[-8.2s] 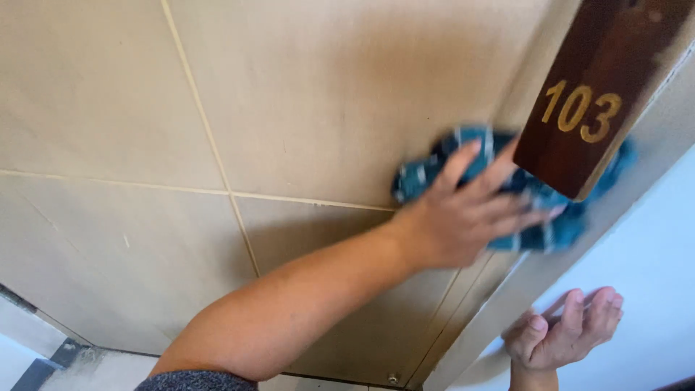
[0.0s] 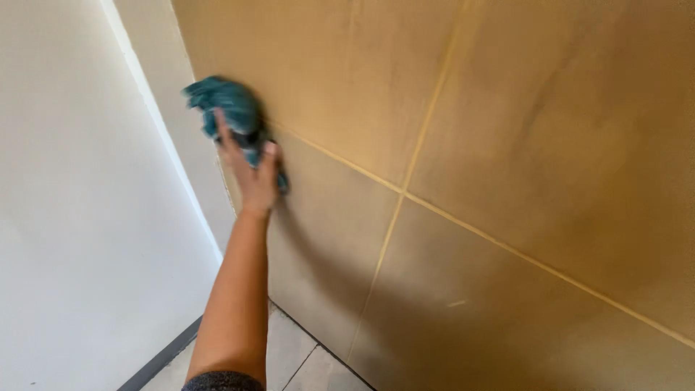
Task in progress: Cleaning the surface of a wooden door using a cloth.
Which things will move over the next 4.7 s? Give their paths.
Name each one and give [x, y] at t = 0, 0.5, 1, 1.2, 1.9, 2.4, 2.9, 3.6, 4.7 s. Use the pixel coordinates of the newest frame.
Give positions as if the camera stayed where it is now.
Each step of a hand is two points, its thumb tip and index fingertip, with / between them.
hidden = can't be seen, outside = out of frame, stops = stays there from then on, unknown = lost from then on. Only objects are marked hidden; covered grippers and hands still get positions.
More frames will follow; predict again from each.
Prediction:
teal plaid cloth: [233, 125] [307, 143] [505, 255] [351, 156] outside [563, 323] outside outside outside
left hand: [275, 143]/[219, 108] [345, 193]/[331, 152] [489, 291]/[559, 293] [415, 189]/[380, 147] [373, 318]/[368, 286] [403, 341]/[344, 274] [388, 334]/[332, 272] [386, 329]/[322, 273] [394, 331]/[325, 273]

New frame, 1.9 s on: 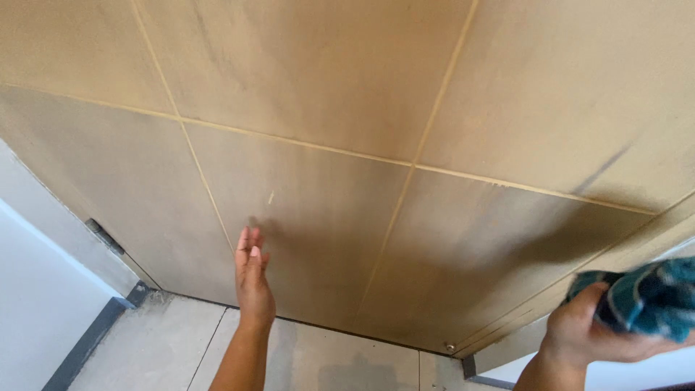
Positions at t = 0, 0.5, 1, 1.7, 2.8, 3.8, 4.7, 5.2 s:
teal plaid cloth: [643, 299] [356, 191] [382, 238] [672, 279] [618, 237] [615, 255] [557, 228] [493, 207]
left hand: [255, 250]/[252, 231] [304, 266]/[237, 233] [302, 271]/[230, 238] [298, 267]/[222, 241] [300, 264]/[223, 240] [303, 263]/[231, 238] [310, 259]/[240, 233] [313, 260]/[247, 235]
right hand: [597, 279]/[657, 280] [370, 214]/[369, 205] [408, 261]/[419, 266] [591, 270]/[646, 261] [539, 244]/[604, 267] [531, 254]/[591, 269] [515, 238]/[572, 247] [445, 236]/[485, 216]

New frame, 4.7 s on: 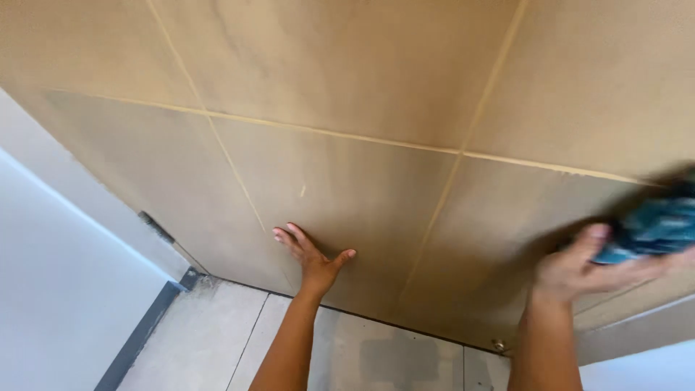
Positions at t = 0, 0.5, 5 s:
teal plaid cloth: [652, 226] [571, 201] [123, 192]
left hand: [353, 252]/[285, 224] [357, 253]/[291, 226] [153, 189]/[129, 196]
right hand: [594, 236]/[673, 249] [508, 232]/[560, 211] unknown

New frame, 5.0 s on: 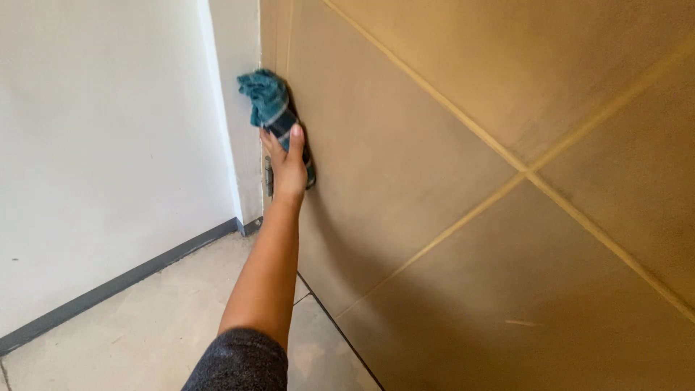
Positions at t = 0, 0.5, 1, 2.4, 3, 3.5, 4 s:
teal plaid cloth: [274, 114] [365, 171] [590, 388] [676, 297] outside outside outside
left hand: [304, 130]/[273, 118] [396, 224]/[383, 192] outside/[587, 390] outside outside outside outside

